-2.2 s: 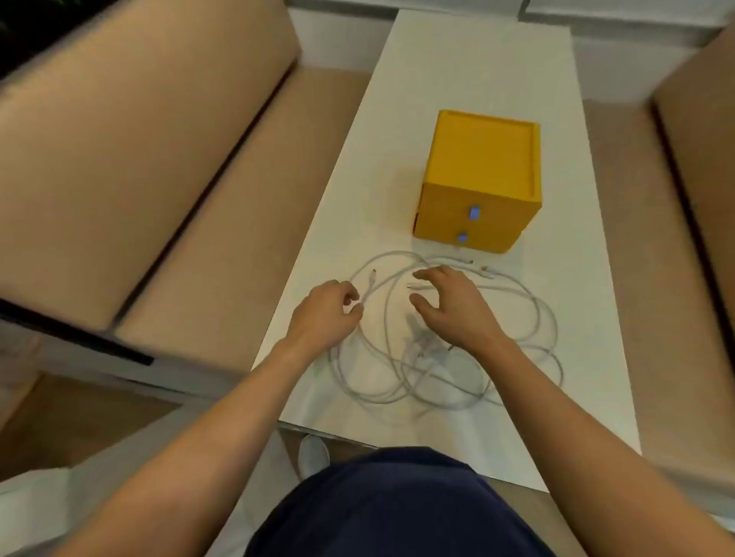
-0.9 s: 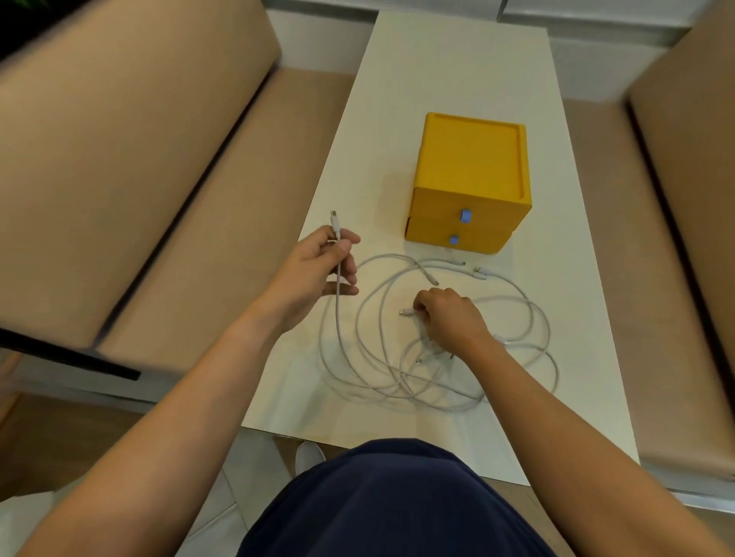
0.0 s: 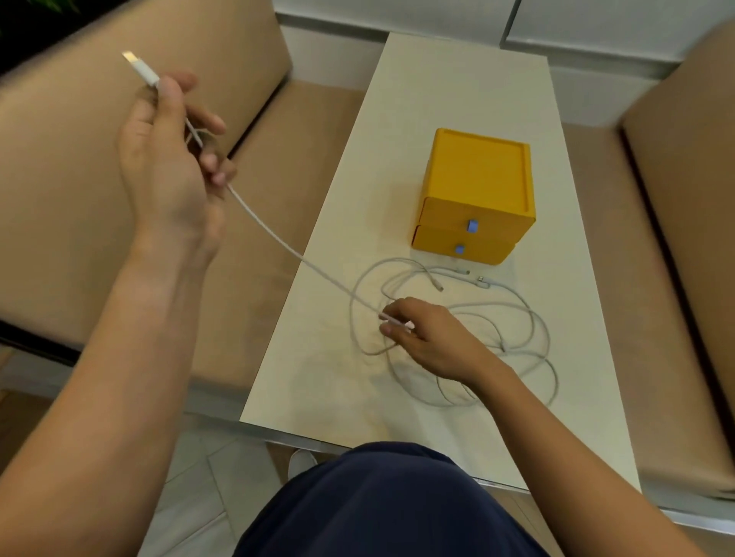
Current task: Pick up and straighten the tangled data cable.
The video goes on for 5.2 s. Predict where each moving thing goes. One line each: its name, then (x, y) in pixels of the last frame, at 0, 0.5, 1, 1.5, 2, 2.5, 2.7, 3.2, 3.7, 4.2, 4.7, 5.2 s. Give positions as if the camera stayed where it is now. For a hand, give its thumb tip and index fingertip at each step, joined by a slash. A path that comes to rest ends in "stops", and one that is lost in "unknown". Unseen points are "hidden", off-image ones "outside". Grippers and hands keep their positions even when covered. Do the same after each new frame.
bunch of white data cables: (396, 322) (399, 358) (410, 300) (424, 310) (416, 319) (437, 304) (437, 297) (415, 305) (457, 280) (458, 304) (448, 338) (438, 335)
left hand: (170, 90)/(194, 91) (221, 97)/(242, 103) (397, 246)/(393, 254) (396, 328)/(397, 324) (357, 212)/(355, 223) (355, 146)/(330, 167) (419, 246)/(397, 252) (448, 211)/(448, 224) (430, 156)/(426, 170) (422, 167)/(413, 182) (359, 173)/(378, 204) (349, 201)/(367, 205)
right hand: (384, 323)/(384, 324) (380, 339)/(361, 319) (408, 295)/(405, 304) (433, 303)/(426, 282) (418, 355)/(412, 309) (436, 284)/(439, 303) (468, 238)/(457, 256) (406, 300)/(402, 284) (496, 220)/(477, 215) (501, 209)/(486, 209) (559, 332)/(556, 331) (423, 285)/(410, 276)

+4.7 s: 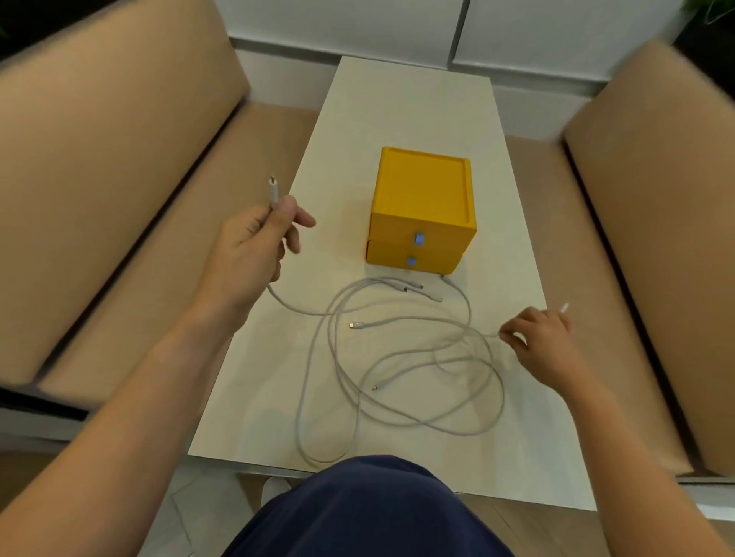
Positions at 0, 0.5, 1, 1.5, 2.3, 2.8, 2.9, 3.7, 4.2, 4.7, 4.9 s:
bunch of white data cables: (396, 350) (370, 350) (355, 346) (330, 333) (373, 345) (388, 348) (390, 346) (358, 292) (379, 307) (377, 315) (382, 325)
left hand: (286, 195)/(309, 224) (277, 222)/(297, 225) (252, 240)/(280, 252) (299, 217)/(323, 215) (157, 144)/(201, 183) (366, 226)/(357, 252) (402, 269)/(382, 277) unknown
right hand: (507, 336)/(505, 336) (372, 299)/(359, 291) (360, 299)/(365, 304) (319, 224)/(319, 218) (420, 285)/(435, 292) (408, 259)/(385, 260) (397, 248)/(374, 241) (354, 300)/(364, 298) (378, 262)/(376, 292) (402, 224)/(385, 218) (424, 210)/(410, 186)

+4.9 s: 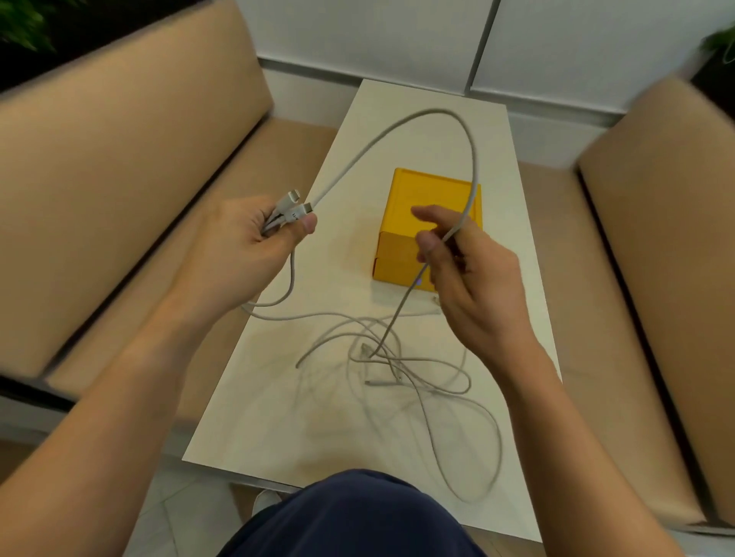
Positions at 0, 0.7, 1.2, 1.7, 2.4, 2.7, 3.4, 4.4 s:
bunch of white data cables: (381, 345) (399, 363) (396, 352) (399, 358) (399, 368) (397, 372) (368, 362) (365, 335)
left hand: (306, 215)/(293, 239) (290, 192)/(280, 217) (318, 252)/(295, 278) (316, 265)/(301, 287) (339, 278)/(323, 300) (346, 290)/(337, 305) (167, 145)/(204, 182) (207, 165)/(231, 191)
right hand: (429, 235)/(416, 210) (540, 176)/(526, 160) (576, 177)/(564, 171) (573, 150)/(566, 134) (571, 255)/(573, 240) (514, 303)/(514, 296) (400, 358)/(400, 361) (407, 314)/(409, 314)

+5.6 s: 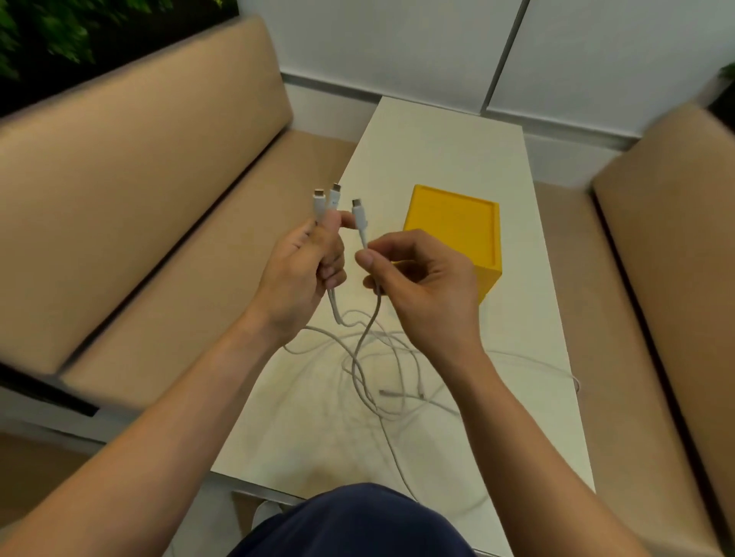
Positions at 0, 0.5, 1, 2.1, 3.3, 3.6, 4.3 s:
bunch of white data cables: (367, 350) (362, 338) (374, 341) (391, 334) (382, 364) (384, 372) (379, 344)
left hand: (333, 211)/(360, 225) (229, 128)/(258, 175) (385, 223)/(349, 254) (377, 265)/(341, 281) (413, 274)/(393, 293) (412, 307)/(400, 309) (362, 224)/(354, 229)
right hand: (366, 254)/(372, 250) (349, 370)/(366, 379) (382, 305)/(379, 317) (414, 273)/(406, 281) (395, 341)/(395, 331) (390, 337)/(392, 323) (441, 373)/(427, 356)

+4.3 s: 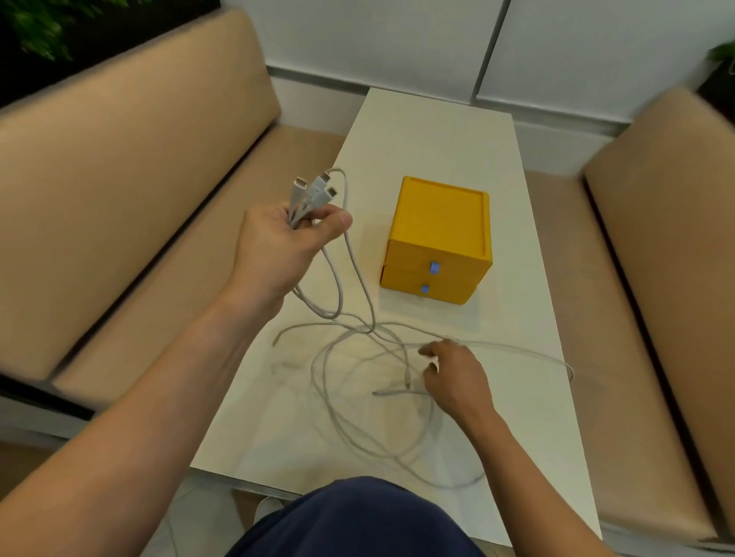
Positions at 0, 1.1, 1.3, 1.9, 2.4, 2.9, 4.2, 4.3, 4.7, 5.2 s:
bunch of white data cables: (367, 339) (385, 334) (383, 327) (392, 330) (364, 363) (347, 362) (378, 379) (381, 380) (376, 377) (361, 364)
left hand: (347, 218)/(338, 223) (332, 220)/(310, 241) (325, 213)/(315, 243) (277, 171)/(297, 230) (311, 172)/(328, 237) (276, 141)/(319, 206) (254, 150)/(287, 215) (286, 165)/(300, 225) (336, 222)/(305, 249) (325, 224)/(306, 255)
right hand: (434, 365)/(419, 349) (420, 285)/(411, 293) (444, 275)/(428, 290) (516, 281)/(516, 310) (395, 377)/(384, 305) (362, 354)/(357, 349) (556, 327)/(567, 327) (535, 343)/(540, 341) (485, 358)/(505, 348) (404, 375)/(404, 377)

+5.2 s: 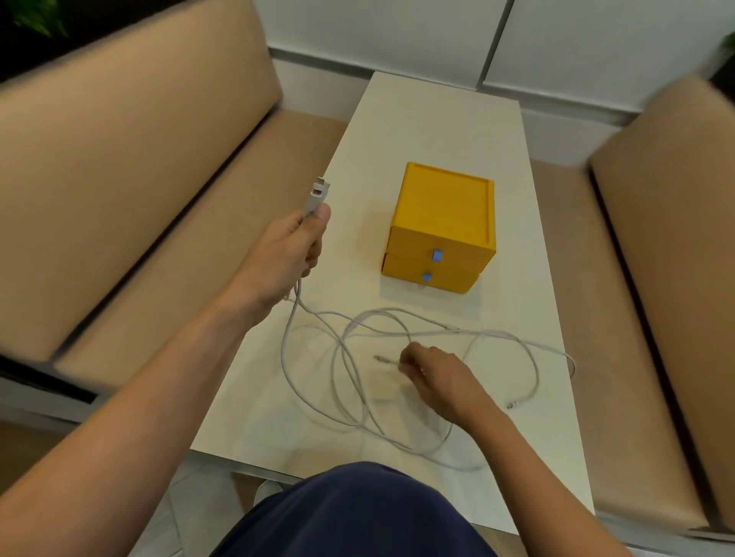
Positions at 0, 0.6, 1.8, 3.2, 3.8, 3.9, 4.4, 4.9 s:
bunch of white data cables: (362, 350) (359, 346) (363, 302) (384, 313) (377, 334) (376, 335) (377, 341) (387, 339)
left hand: (327, 207)/(308, 239) (345, 209)/(369, 235) (178, 68)/(215, 105) (343, 176)/(349, 211) (344, 195)/(345, 227) (344, 196)/(344, 229) (359, 205)/(378, 230) (381, 206)/(395, 231)
right hand: (405, 362)/(404, 364) (426, 232)/(424, 229) (502, 268)/(498, 294) (477, 186)/(476, 159) (423, 381)/(386, 356) (476, 363)/(451, 350) (530, 403)/(515, 403) (491, 225)/(490, 189)

